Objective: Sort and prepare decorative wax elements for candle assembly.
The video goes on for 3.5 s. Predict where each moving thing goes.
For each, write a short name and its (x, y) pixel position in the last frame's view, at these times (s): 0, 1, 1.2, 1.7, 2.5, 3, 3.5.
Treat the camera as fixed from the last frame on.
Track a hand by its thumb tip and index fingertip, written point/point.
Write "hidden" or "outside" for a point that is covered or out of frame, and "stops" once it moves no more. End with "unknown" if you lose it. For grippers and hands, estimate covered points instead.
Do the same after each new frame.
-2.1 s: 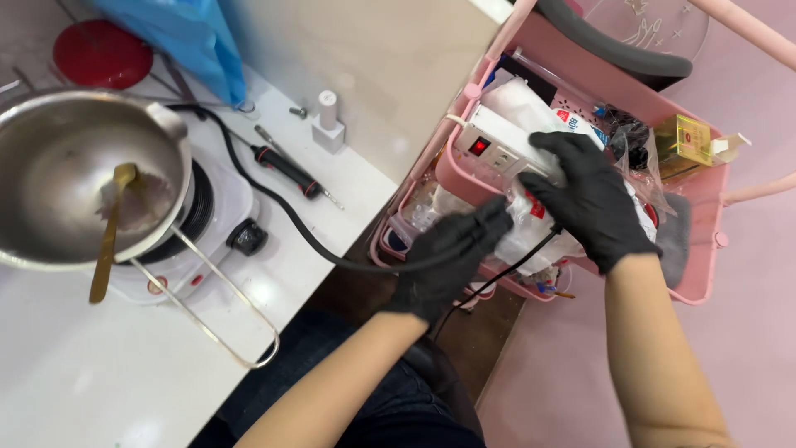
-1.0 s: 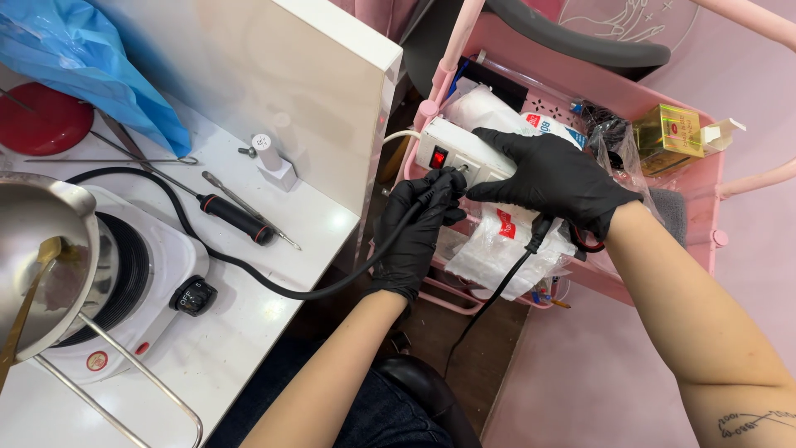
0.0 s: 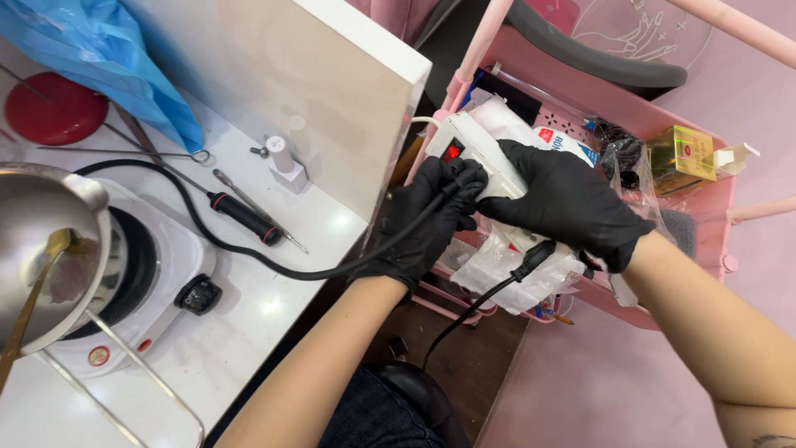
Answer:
black power plug with cord: (469, 178) (322, 290) (322, 290) hidden hidden hidden hidden
white power strip: (501, 174) (308, 362) (308, 362) hidden hidden hidden hidden
steel melting pot with wire handle: (22, 255) outside outside outside outside stops
gold spoon: (31, 302) outside outside outside outside stops
left hand: (480, 184)/(473, 173) (25, 397)/(103, 339) outside/(58, 418) outside outside outside outside
right hand: (479, 207)/(486, 156) (183, 345)/(165, 311) (167, 363)/(150, 329) (134, 402)/(125, 373) outside outside outside

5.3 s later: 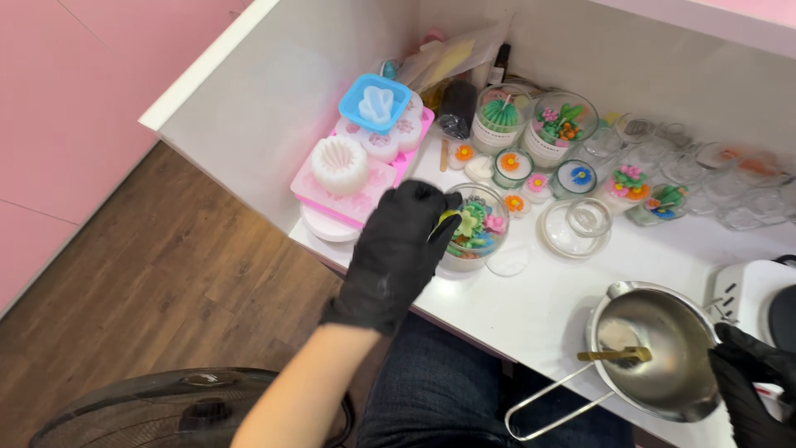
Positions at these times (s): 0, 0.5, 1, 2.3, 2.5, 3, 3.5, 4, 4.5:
pale green wax succulent: (468, 225) (488, 224) (509, 222) (700, 333) (687, 302) (657, 273) (628, 258) (615, 250) (615, 250)
round ridged green wax cactus: hidden hidden hidden hidden hidden hidden hidden (558, 270) (667, 333)
left hand: (452, 225)/(450, 201) (456, 226)/(459, 208) (505, 217)/(516, 201) (613, 325)/(631, 302) (548, 331)/(562, 314) (466, 218)/(479, 211) (467, 226)/(465, 214) (546, 273)/(574, 249) (520, 275)/(565, 256)

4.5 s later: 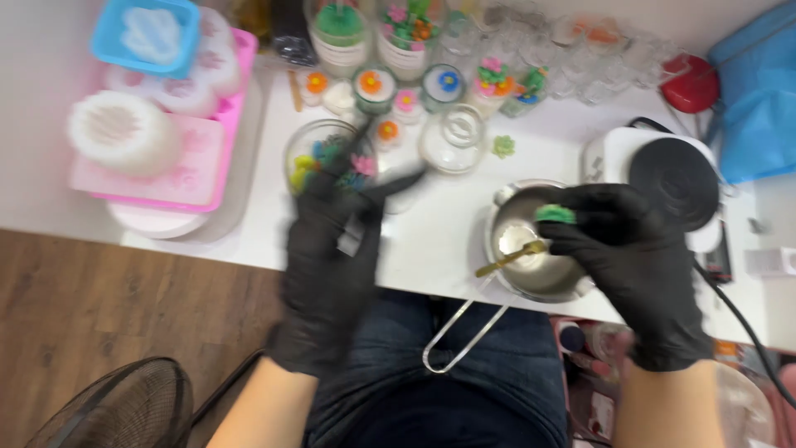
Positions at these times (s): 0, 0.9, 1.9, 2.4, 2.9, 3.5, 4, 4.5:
round ridged green wax cactus: (555, 215) (511, 240) stops
teal green wax succulent: hidden hidden (484, 192) (508, 229) stops
round ridged green wax cactus: hidden hidden hidden hidden hidden (540, 222) (539, 262) (539, 262)
left hand: (386, 216)/(419, 179) (325, 161)/(307, 157) (458, 192)/(448, 180) (325, 164)/(320, 152) (314, 179)/(302, 170) (515, 245)/(514, 215) (325, 175)/(329, 160) (324, 180)/(320, 169)
right hand: (552, 240)/(554, 202) (552, 234)/(551, 215) (617, 224)/(610, 205) (604, 229)/(594, 217) (581, 232)/(573, 222) (593, 235)/(582, 223) (581, 230)/(573, 219) (359, 185)/(359, 160)

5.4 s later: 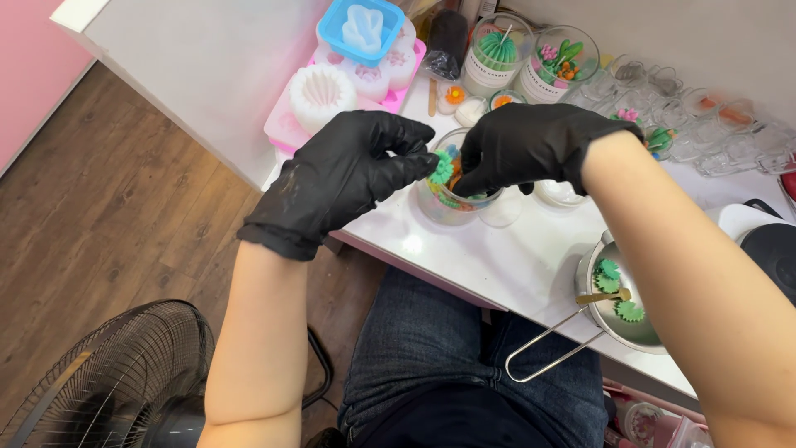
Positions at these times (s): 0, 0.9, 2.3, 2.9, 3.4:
green wax rosette: (442, 167) hidden (595, 292) stops
small green wax cactus: hidden (650, 273) (607, 268) stops
green wax succulent: hidden hidden hidden (620, 261) (644, 277)
left hand: (435, 169)/(425, 144) (627, 287)/(607, 277) (421, 148)/(428, 124) (666, 270)/(681, 252) (532, 328)/(528, 267)
right hand: (458, 191)/(474, 182) (672, 271)/(656, 252) (679, 282)/(660, 264) (756, 305)/(735, 286) (767, 328)/(755, 307)

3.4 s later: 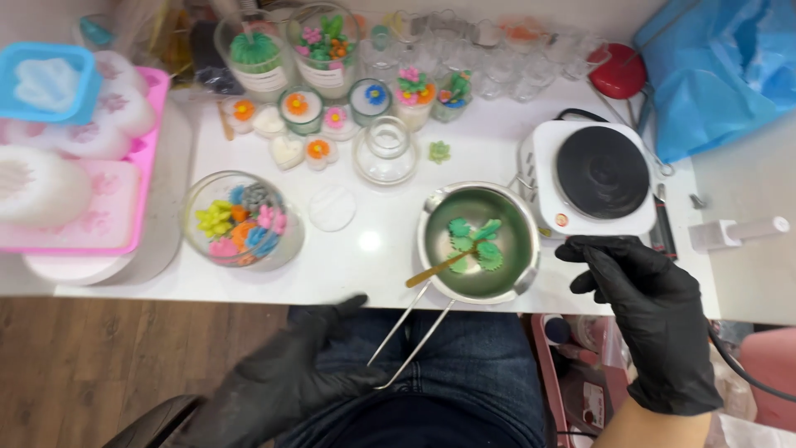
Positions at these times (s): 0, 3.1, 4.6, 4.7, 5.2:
steel melting pot with wire handle: (478, 243) hidden (53, 297) (45, 294) (22, 283)
gold spoon: (442, 265) hidden outside outside outside
round ridged green wax cactus: (461, 243) hidden (77, 296) (67, 293) (46, 284)
teal green wax succulent: (459, 228) hidden (71, 278) (61, 275) (40, 266)
round ridged green wax cactus: (490, 260) hidden (135, 307) (128, 304) (113, 296)
green wax rosette: (461, 264) hidden (103, 330) (95, 328) (76, 324)
small green wax cactus: (489, 229) hidden (202, 271) (197, 268) (183, 265)
green wax succulent: (488, 250) hidden (73, 280) (63, 277) (41, 265)
glass jar of colorful wax pieces: (240, 221) (219, 219) (249, 207) (246, 207) (255, 216)
right hand: (589, 259)/(578, 241) (224, 192)/(212, 164) (255, 206)/(263, 172) (262, 205)/(265, 173) (253, 208)/(256, 189)

